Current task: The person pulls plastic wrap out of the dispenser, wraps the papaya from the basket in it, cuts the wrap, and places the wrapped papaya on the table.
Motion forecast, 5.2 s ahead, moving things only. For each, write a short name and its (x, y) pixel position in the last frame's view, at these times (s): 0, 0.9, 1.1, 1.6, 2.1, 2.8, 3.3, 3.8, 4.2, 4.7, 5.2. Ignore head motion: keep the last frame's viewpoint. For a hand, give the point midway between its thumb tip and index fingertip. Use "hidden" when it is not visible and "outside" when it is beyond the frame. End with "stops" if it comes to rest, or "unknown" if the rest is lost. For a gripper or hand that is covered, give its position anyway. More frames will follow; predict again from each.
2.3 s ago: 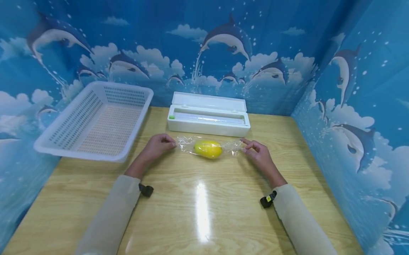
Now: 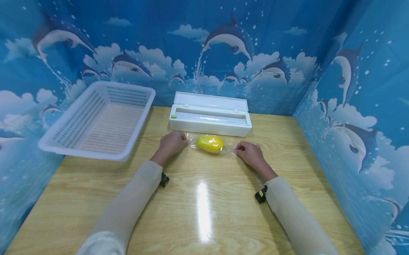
left hand: (186, 144) (185, 145) (185, 146) (183, 147) (184, 145) (183, 148) (182, 145) (206, 136) (211, 137) stops
right hand: (235, 150) (234, 149) (234, 149) (232, 150) (231, 148) (232, 149) (234, 149) (223, 135) (214, 137) (216, 139) (217, 140)

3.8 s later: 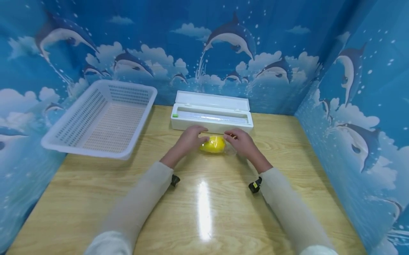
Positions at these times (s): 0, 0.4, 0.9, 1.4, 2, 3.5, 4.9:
left hand: (207, 135) (213, 136) (213, 138) (213, 138) (212, 138) (212, 142) (213, 142)
right hand: (224, 135) (216, 136) (218, 138) (219, 139) (219, 142) (215, 146) (214, 159)

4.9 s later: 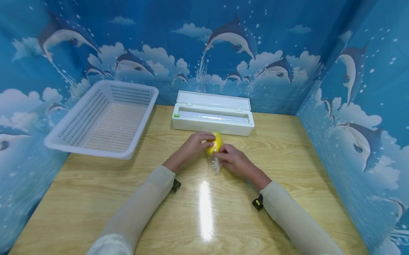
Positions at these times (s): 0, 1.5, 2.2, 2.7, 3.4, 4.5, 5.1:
right hand: (216, 159) (217, 147) stops

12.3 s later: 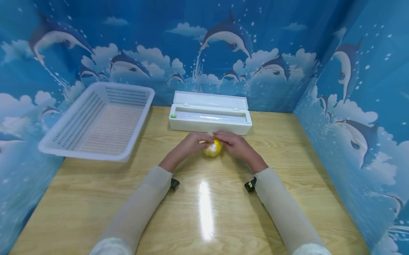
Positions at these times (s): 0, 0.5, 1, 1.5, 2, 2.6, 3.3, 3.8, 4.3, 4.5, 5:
right hand: (217, 138) (217, 141) (217, 145) (218, 142) (219, 141) (217, 142) (221, 143) (224, 146) (220, 150) (222, 151) (214, 157)

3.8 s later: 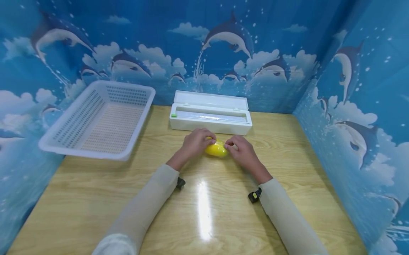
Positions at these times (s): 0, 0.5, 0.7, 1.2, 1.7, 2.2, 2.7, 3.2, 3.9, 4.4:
left hand: (215, 142) (214, 141) (212, 141) (210, 140) (209, 138) (209, 138) (209, 138) (210, 139) (210, 140) (210, 151)
right hand: (224, 145) (221, 150) (222, 151) (215, 157) (209, 158) (209, 158) (211, 153) (212, 152) (212, 151) (213, 148)

